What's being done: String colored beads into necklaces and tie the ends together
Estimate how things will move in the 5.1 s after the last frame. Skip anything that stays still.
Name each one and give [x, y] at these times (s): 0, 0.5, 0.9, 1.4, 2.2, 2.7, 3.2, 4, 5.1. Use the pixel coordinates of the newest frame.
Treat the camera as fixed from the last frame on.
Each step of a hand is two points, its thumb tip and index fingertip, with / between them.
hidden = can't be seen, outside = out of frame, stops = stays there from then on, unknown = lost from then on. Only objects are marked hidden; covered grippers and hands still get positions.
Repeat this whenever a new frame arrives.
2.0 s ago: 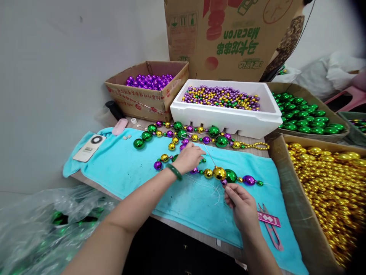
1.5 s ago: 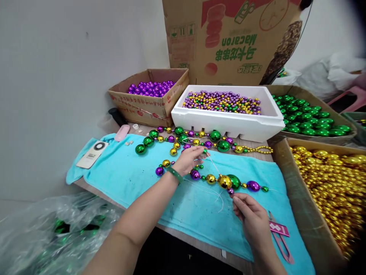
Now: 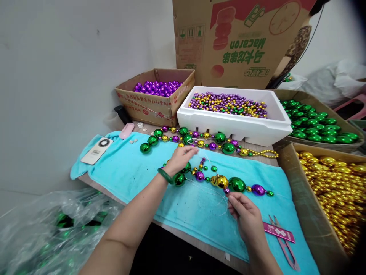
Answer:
long beading needle: [212, 173] [216, 170] [213, 172] [210, 174] [210, 175] [208, 175] [210, 177] [219, 176] [213, 177]
purple oval bead: hidden [192, 152] [196, 150] [191, 154] [191, 155] [197, 161] [201, 163] [213, 167] [207, 168]
small green bead: [214, 169] [218, 172] [215, 172] [211, 173] [210, 175] [207, 174] [212, 179] hidden [213, 177]
left hand: [198, 150]/[201, 152] [196, 161]/[195, 157] [198, 154]/[199, 146] [191, 157]/[192, 149] [190, 158]/[192, 149] [198, 169]/[200, 156] [203, 170]/[205, 157] [198, 171]/[200, 169] [196, 152]/[199, 151]
right hand: [230, 195]/[228, 197] [233, 197]/[231, 197] [232, 197]/[231, 198] [230, 199]/[228, 199] [229, 199]/[228, 200] [225, 198]/[224, 196] [223, 199]/[224, 201] [229, 196]/[229, 197] [227, 199]/[228, 200]

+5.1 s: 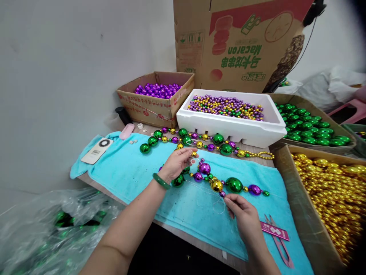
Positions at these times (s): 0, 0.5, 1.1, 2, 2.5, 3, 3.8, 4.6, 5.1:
long beading needle: [210, 176] [204, 170] [250, 133] hidden hidden hidden [195, 183] [199, 186] [204, 184]
gold oval bead: [217, 185] [207, 192] [203, 203] hidden hidden [170, 195] stops
purple oval bead: [205, 168] [207, 184] [204, 204] [207, 199] [184, 191] [188, 194] stops
small gold bead: [194, 154] [201, 169] [212, 197] [216, 196] [197, 192] stops
large green oval bead: [153, 141] [153, 141] [153, 141] [153, 141] [153, 141] [153, 141] [178, 158] [178, 158] [191, 166]
small purple bead: [222, 194] hidden hidden hidden hidden [163, 191] stops
small green bead: [210, 176] hidden hidden hidden hidden [179, 197] stops
left hand: [194, 152]/[197, 151] [207, 156]/[204, 159] [228, 191]/[234, 165] [217, 218]/[216, 196] [187, 200]/[187, 191] [153, 146]/[146, 143] [173, 144]/[178, 150] [173, 146]/[180, 152] [195, 165]/[189, 153]
right hand: [224, 198]/[225, 199] [219, 200]/[217, 190] [238, 188]/[233, 183] unknown

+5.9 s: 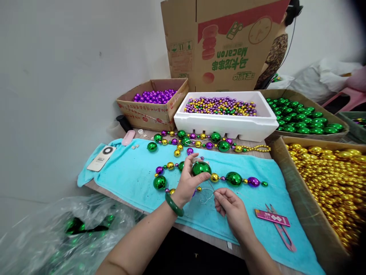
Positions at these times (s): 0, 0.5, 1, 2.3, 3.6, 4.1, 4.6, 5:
long beading needle: [208, 182] [214, 166] [232, 166] [213, 172] [209, 172] stops
large green oval bead: [201, 170] [220, 182] [235, 177] [221, 182] [216, 183] stops
gold oval bead: [177, 153] [177, 153] [177, 153] [177, 153] [191, 151] [191, 151] [190, 151] [195, 156]
left hand: [210, 174]/[199, 155] [232, 194]/[221, 171] [200, 158]/[198, 158] [198, 146]/[201, 147] [196, 158]/[195, 146] [195, 157]/[194, 146] [194, 157]/[194, 147] [195, 161]/[201, 153]
right hand: [215, 191]/[215, 196] [224, 192]/[225, 198] [236, 188]/[239, 192] [227, 193]/[228, 197] [223, 193]/[225, 197] stops

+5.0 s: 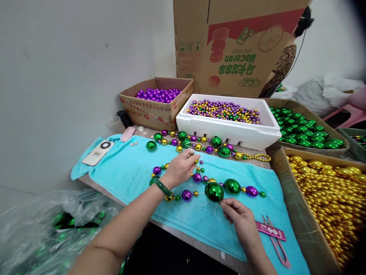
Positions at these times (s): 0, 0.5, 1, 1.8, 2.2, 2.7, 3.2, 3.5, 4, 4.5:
long beading needle: [206, 179] [208, 180] [219, 170] [228, 168] [239, 164] [224, 179] [219, 180] [218, 181] [217, 181] [226, 173]
large green oval bead: [214, 192] [213, 191] [216, 198] [222, 204] stops
gold oval bead: [196, 160] [204, 170] [220, 177] [231, 199] [237, 204] [235, 210] [234, 216] stops
small green bead: hidden hidden hidden hidden hidden [205, 156] [201, 153] [200, 155] [198, 155] [237, 195]
left hand: [195, 165]/[201, 157] [203, 164]/[196, 149] [222, 169]/[224, 170] [230, 157]/[232, 160] [203, 171]/[198, 171] [205, 156]/[208, 155] [199, 151]/[204, 151] [199, 153]/[204, 153] [198, 151]/[203, 154] [196, 160]/[197, 161]
right hand: [221, 203]/[222, 207] [218, 201]/[219, 205] [234, 197]/[233, 190] [230, 190]/[228, 189] [246, 191]/[242, 189] [236, 201]/[234, 202] [233, 202]/[231, 203] [233, 203]/[231, 204] [232, 202]/[229, 204] [238, 199]/[237, 201]

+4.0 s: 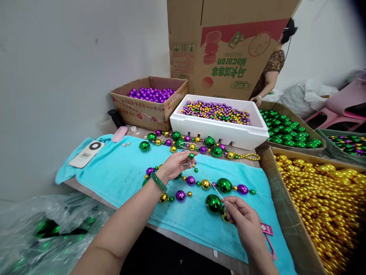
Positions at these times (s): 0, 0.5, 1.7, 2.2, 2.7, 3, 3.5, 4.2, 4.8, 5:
long beading needle: [210, 181] [219, 173] [208, 177] [210, 179] [215, 172] [214, 172] [212, 175] [210, 175] [212, 172] [209, 176]
small green bead: [192, 156] [229, 194] [220, 193] [221, 195] [227, 191] [227, 191] [224, 192] [223, 192] [228, 195] [222, 194]
purple oval bead: hidden [183, 153] [187, 154] [196, 160] [221, 182] [221, 182] [218, 184] [216, 183] [221, 186] [215, 186]
small gold bead: hidden [193, 165] [193, 165] hidden hidden hidden [198, 154] [196, 154] [214, 175] [207, 175]
large green oval bead: [145, 146] [145, 146] [145, 146] [145, 146] [145, 146] [145, 146] [145, 146] [145, 146] [145, 144] [155, 143]
left hand: [192, 152]/[197, 155] [190, 160]/[190, 162] [186, 152]/[190, 149] [197, 163]/[200, 156] [198, 168]/[202, 165] [195, 166]/[196, 165] [197, 151]/[201, 151] [197, 154]/[201, 150] [150, 151]/[149, 141] [161, 149]/[158, 139]
right hand: [224, 201]/[222, 203] [230, 198]/[229, 200] [225, 199]/[224, 203] [226, 200]/[224, 202] [228, 196]/[227, 198] [229, 196]/[228, 198] [227, 197]/[226, 200] [225, 196]/[225, 199] [229, 199]/[227, 202] [225, 199]/[223, 201]

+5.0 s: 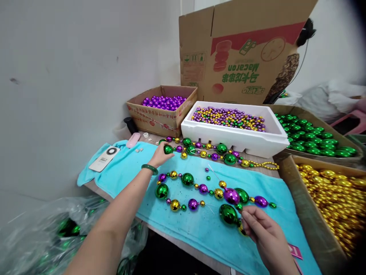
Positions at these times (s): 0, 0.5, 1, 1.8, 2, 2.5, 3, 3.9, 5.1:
long beading needle: [224, 186] [215, 187] [216, 190] [220, 193] [221, 193] [229, 189] [291, 194] outside hidden
partly strung bead necklace: [203, 189] [203, 189] [203, 189] [203, 189] [203, 189] [203, 189] [203, 189] [203, 188] [186, 184]
large green oval bead: [228, 214] [226, 213] [226, 215] [227, 217] [225, 216] [224, 220] [223, 227] [181, 201] [156, 192]
gold oval bead: [243, 228] [234, 235] [235, 236] [233, 235] [230, 233] [241, 242] [219, 223] [196, 204] [195, 210]
small green bead: [239, 206] [235, 213] [237, 214] [237, 216] [234, 216] hidden hidden [207, 206] hidden
purple oval bead: [231, 196] [225, 200] [227, 202] [228, 205] [228, 206] [230, 229] [230, 248] [218, 209] hidden
small gold bead: [222, 184] [215, 187] [216, 188] [220, 194] [222, 195] hidden hidden [231, 212] hidden
large green oval bead: [168, 149] [192, 165] [195, 178] [210, 194] [216, 194] [239, 244] [251, 262] [253, 223] [237, 234]
left hand: [173, 155]/[170, 145] [201, 173]/[199, 153] [203, 191]/[202, 164] [214, 192]/[213, 175] [217, 188]/[218, 172] [239, 166]/[246, 174] [253, 146]/[264, 140] [183, 208]/[185, 199] [239, 246]/[241, 219]
right hand: [243, 212]/[240, 213] [240, 219]/[238, 222] [243, 222]/[241, 225] [238, 219]/[237, 216] [233, 218]/[232, 209] [247, 216]/[242, 204] [252, 214]/[248, 212] [365, 233]/outside [324, 221]/[320, 220]

